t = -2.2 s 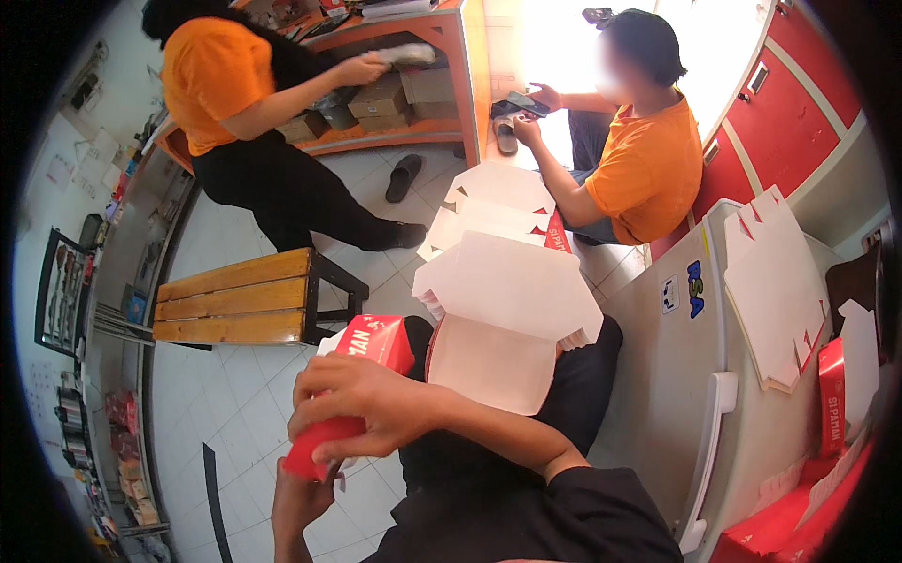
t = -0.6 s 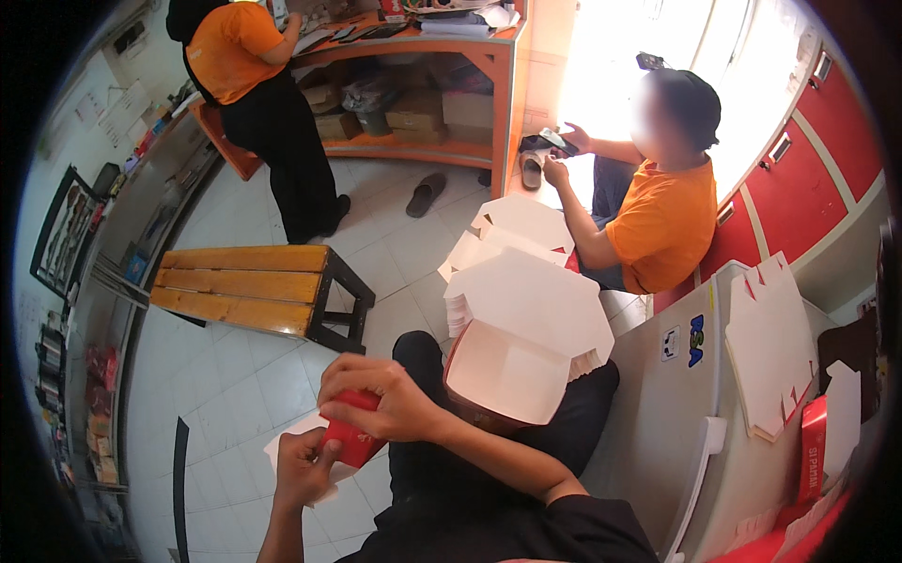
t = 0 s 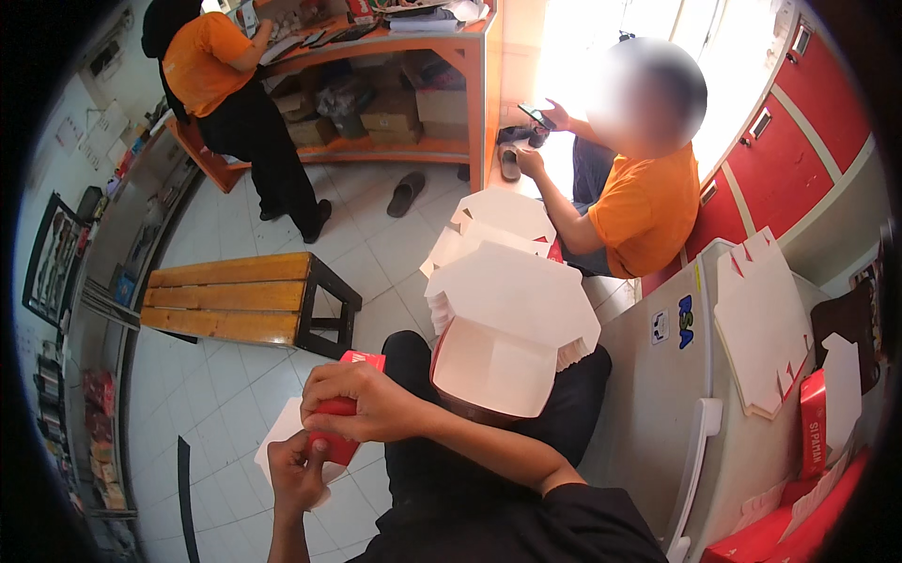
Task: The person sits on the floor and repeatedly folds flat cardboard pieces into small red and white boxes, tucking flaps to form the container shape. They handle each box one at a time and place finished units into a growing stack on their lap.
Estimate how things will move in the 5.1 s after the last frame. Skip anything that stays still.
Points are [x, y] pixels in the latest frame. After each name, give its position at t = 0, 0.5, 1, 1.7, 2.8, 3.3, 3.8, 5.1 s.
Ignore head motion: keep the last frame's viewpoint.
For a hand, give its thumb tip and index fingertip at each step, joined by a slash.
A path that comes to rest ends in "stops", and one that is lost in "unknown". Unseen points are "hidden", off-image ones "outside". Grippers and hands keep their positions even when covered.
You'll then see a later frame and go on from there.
red and white cardboard box: [335, 422] [365, 454] [400, 507] [320, 413] [341, 338] [325, 323] [333, 318] [413, 401]
left hand: [326, 439]/[328, 446] [336, 456]/[349, 464] [395, 516]/[407, 521] [297, 448]/[307, 437] [316, 386]/[342, 340] [316, 378]/[335, 333] [322, 361]/[350, 319] [382, 463]/[377, 407]
right hand: [315, 432]/[314, 422] [350, 440]/[332, 422] [405, 500]/[392, 492] [361, 479]/[346, 467] [385, 410]/[378, 375] [377, 384]/[369, 358] [376, 370]/[374, 352] [476, 362]/[485, 340]

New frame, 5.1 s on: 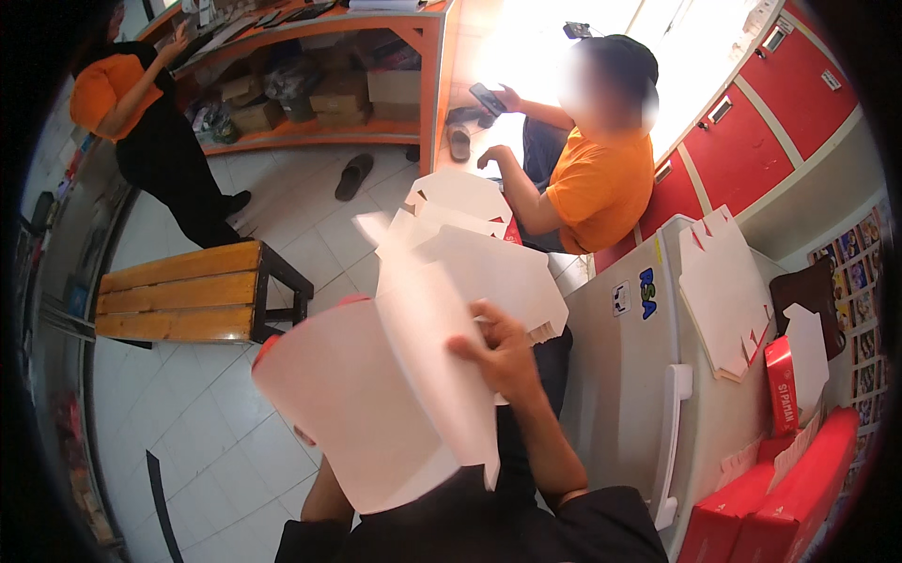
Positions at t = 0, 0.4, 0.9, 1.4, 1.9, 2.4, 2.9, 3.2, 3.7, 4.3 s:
red and white cardboard box: [388, 387] [382, 340] [471, 331] [473, 341] [476, 339] [470, 336] [467, 333] [461, 339] [461, 336] [466, 333]
stack of nested red and white boxes: [514, 289] [514, 289] [514, 289] [438, 348] [445, 346] [444, 343] [449, 336] [446, 334] [444, 330] [451, 333]
left hand: [363, 455]/[350, 396] [423, 400]/[422, 360] [403, 384]/[405, 374] [425, 411]/[424, 397] [429, 421]/[421, 404] [425, 417]/[421, 408] [427, 425]/[419, 413] [423, 427]/[415, 413] [421, 423]/[412, 413] [420, 408]/[409, 376]
right hand: [451, 342]/[456, 318] [472, 356]/[471, 338] [522, 342]/[530, 328] [528, 344]/[537, 328] [539, 341]/[544, 311] [534, 328]/[539, 310] [525, 327]/[531, 308] [521, 337]/[528, 309] [520, 328]/[536, 288] [431, 420]/[430, 375]

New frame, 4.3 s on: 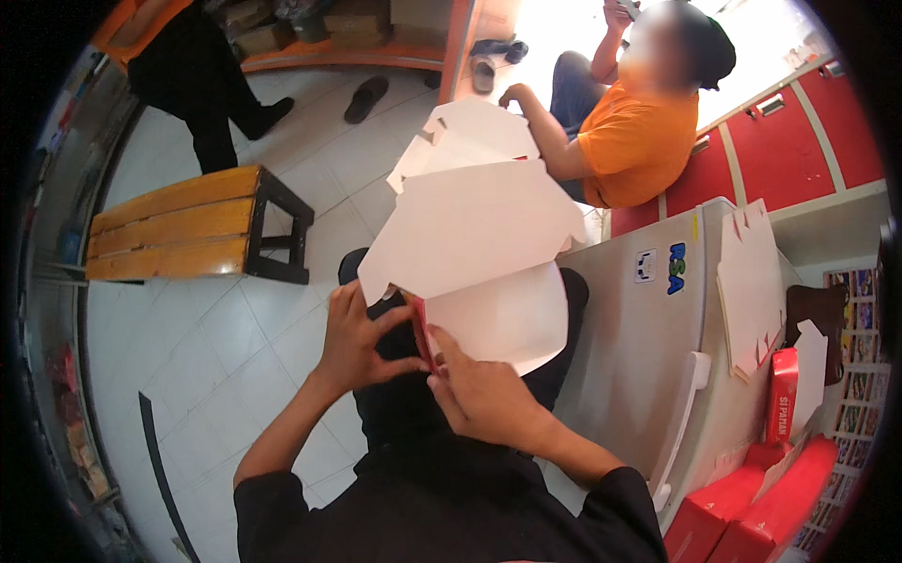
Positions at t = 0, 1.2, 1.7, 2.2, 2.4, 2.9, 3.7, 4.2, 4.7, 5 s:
stack of nested red and white boxes: [476, 286] [471, 283] [471, 283] [476, 288] [478, 264] [485, 260] [482, 264] [483, 267] [482, 259] [480, 260]
left hand: [427, 360]/[418, 324] outside unknown
right hand: [440, 378]/[442, 327] [659, 534]/[658, 525] outside [560, 289]/[545, 278] [554, 295]/[540, 276] [562, 266]/[546, 274] [557, 274]/[546, 272] [554, 284]/[545, 279] [541, 267]/[537, 276] [539, 265]/[535, 278]

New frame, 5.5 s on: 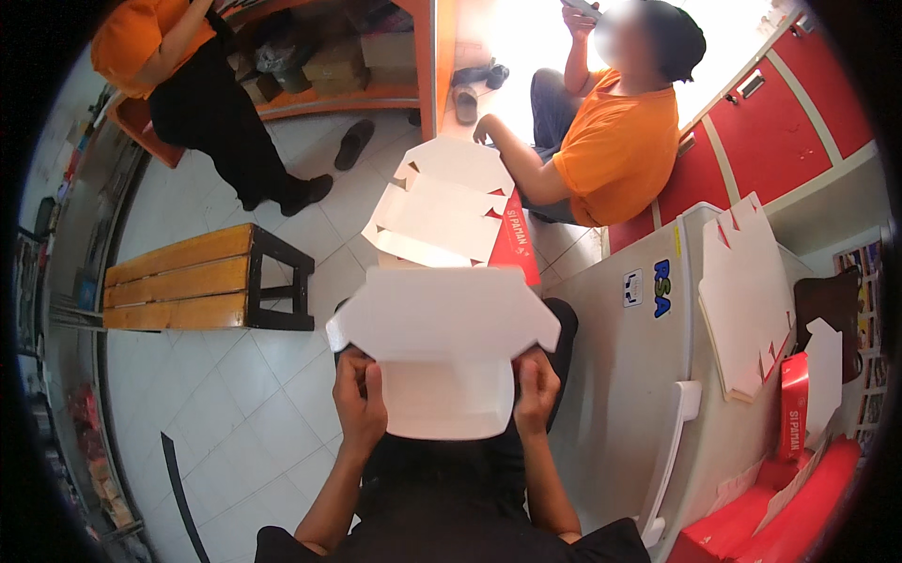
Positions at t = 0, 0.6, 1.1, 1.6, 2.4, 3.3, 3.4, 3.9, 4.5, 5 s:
stack of nested red and white boxes: [444, 362] [446, 390] [445, 373] [454, 298] [456, 253] [444, 286] [452, 287] [497, 285] [499, 279] [485, 278]
red and white cardboard box blank: [440, 214] [430, 221] [430, 218] [370, 111] [225, 344] [223, 342] [228, 342] [283, 362] [277, 357] [265, 349]
left hand: [375, 364]/[374, 369] [382, 422]/[377, 424] [385, 401]/[383, 403] [346, 337]/[355, 331] [224, 413]/[206, 387] [227, 407]/[210, 386] [230, 407]/[214, 387] [278, 401]/[269, 383] [274, 399]/[264, 380] [256, 402]/[244, 381]
right hand: [529, 359]/[515, 365] [453, 245]/[457, 219] [457, 236]/[452, 231] [523, 156]/[509, 143] [459, 250]/[468, 215] [470, 273]/[477, 239] [479, 289]/[490, 257] [544, 333]/[558, 318] [545, 335]/[551, 326] [518, 353]/[518, 354]

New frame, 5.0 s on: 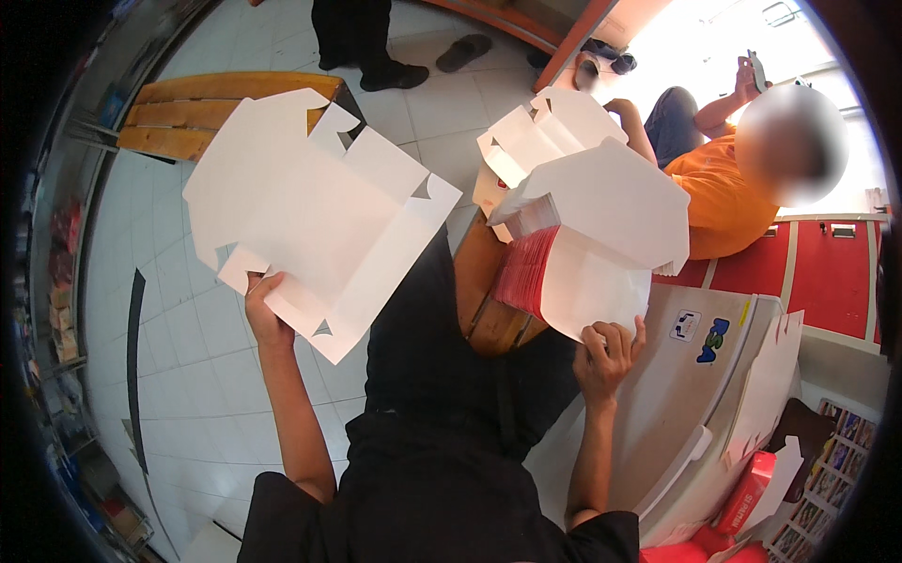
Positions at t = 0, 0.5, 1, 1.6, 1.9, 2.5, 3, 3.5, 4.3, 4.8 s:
stack of nested red and white boxes: [585, 251] [605, 250] stops
red and white cardboard box blank: [318, 218] [329, 231] [354, 255] [304, 250] [324, 231] [379, 291] [361, 330] [350, 271] [368, 313] [391, 353]
left hand: [277, 276]/[268, 246] [281, 281]/[268, 241] [284, 290]/[296, 256] [311, 259]/[320, 236] [316, 256]/[342, 231] [336, 299]/[349, 281] [338, 300]/[316, 241] [257, 345]/[272, 271] [357, 349]/[361, 332] [366, 352]/[382, 344]
right hand: [582, 334]/[585, 336] [454, 354]/[506, 286] [370, 321]/[350, 293] [369, 298]/[370, 253] [375, 304]/[372, 265] [383, 257]/[385, 225] [369, 314]/[358, 290] [415, 270]/[421, 224] [382, 316]/[376, 269] [405, 376]/[391, 336]

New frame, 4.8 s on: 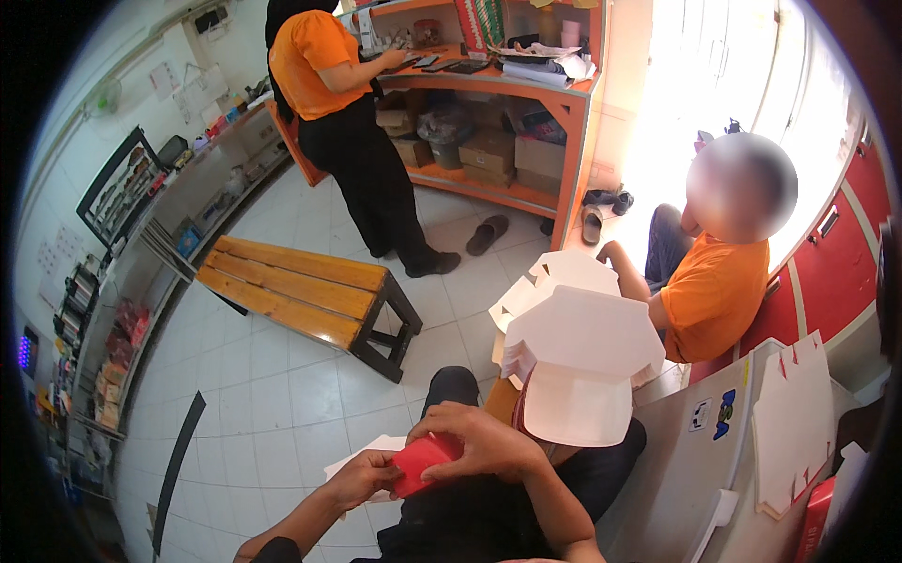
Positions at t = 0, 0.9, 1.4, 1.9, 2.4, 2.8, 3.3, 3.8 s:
red and white cardboard box blank: [417, 463] [416, 458] [408, 473] [388, 421] [393, 375] [391, 379] [407, 373] [433, 480]
left hand: [401, 468]/[415, 465] [397, 453]/[413, 462] [400, 460]/[411, 468] [368, 424]/[380, 423] [387, 394]/[405, 384] [382, 380]/[405, 376] [409, 397]/[430, 384] [389, 426]/[417, 418]
right hand: [422, 470]/[413, 441] [418, 444]/[411, 421] [409, 448]/[403, 440] [411, 435]/[417, 422] [427, 421]/[430, 395] [434, 420]/[426, 390] [434, 407]/[446, 384] [452, 470]/[453, 438]

